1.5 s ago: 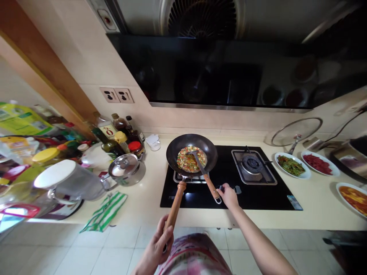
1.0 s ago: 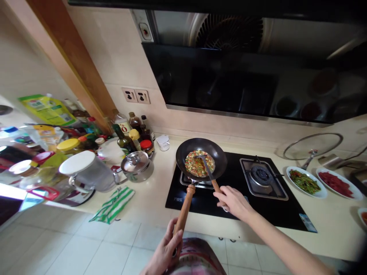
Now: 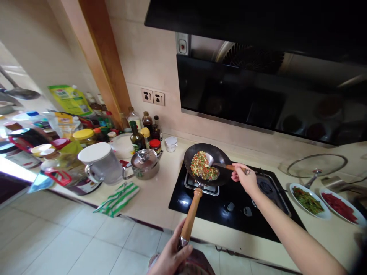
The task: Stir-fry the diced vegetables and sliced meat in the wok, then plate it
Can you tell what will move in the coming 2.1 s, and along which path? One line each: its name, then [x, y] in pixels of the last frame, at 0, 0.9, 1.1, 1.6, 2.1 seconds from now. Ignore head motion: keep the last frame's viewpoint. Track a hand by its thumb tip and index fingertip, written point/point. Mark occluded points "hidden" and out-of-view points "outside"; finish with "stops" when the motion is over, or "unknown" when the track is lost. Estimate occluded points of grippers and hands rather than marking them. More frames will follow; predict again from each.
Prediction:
metal spatula with wooden handle: [222, 165] [226, 171] [234, 178] [220, 170] [232, 174]
right hand: [236, 165]/[234, 165] [243, 176]/[242, 176] [246, 177]/[246, 177] [238, 176]/[235, 176] [248, 176]/[246, 176]

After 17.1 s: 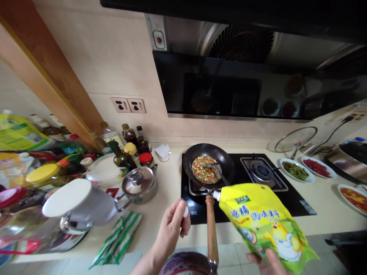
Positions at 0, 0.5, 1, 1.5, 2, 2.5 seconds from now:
yellow-green seasoning pouch: hidden [249, 182] [247, 179] [242, 178] [246, 180] [248, 181]
small white pouch cap: [186, 212] [171, 236] [169, 238] [168, 238] [169, 239] [171, 238]
left hand: [185, 202]/[186, 220] [170, 227]/[171, 247] [168, 228]/[169, 248] [167, 229]/[168, 250] [169, 229]/[169, 249] [171, 228]/[171, 248]

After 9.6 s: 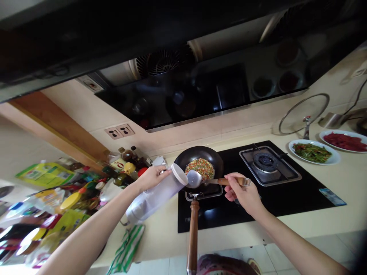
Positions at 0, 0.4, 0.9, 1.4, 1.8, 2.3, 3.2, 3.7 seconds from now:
metal spatula with wooden handle: [216, 181] [212, 181] [206, 173] [225, 160] [233, 171] [236, 173] [235, 176] [228, 178]
clear plastic pitcher with white lid: [157, 195] [156, 192] [157, 181] [165, 167] [157, 188] [161, 199] [166, 194] [167, 194]
left hand: [172, 171]/[167, 178] [173, 169]/[168, 176] [174, 163]/[167, 167] [161, 145]/[157, 154] [161, 162]/[152, 172] [173, 176]/[162, 184] [181, 173]/[174, 180] [183, 174]/[174, 180]
right hand: [228, 175]/[226, 177] [224, 174]/[221, 177] [214, 166]/[213, 169] [237, 158]/[235, 158] [249, 177]/[245, 174] [252, 179]/[246, 177] [253, 184]/[245, 181] [242, 185]/[235, 182]

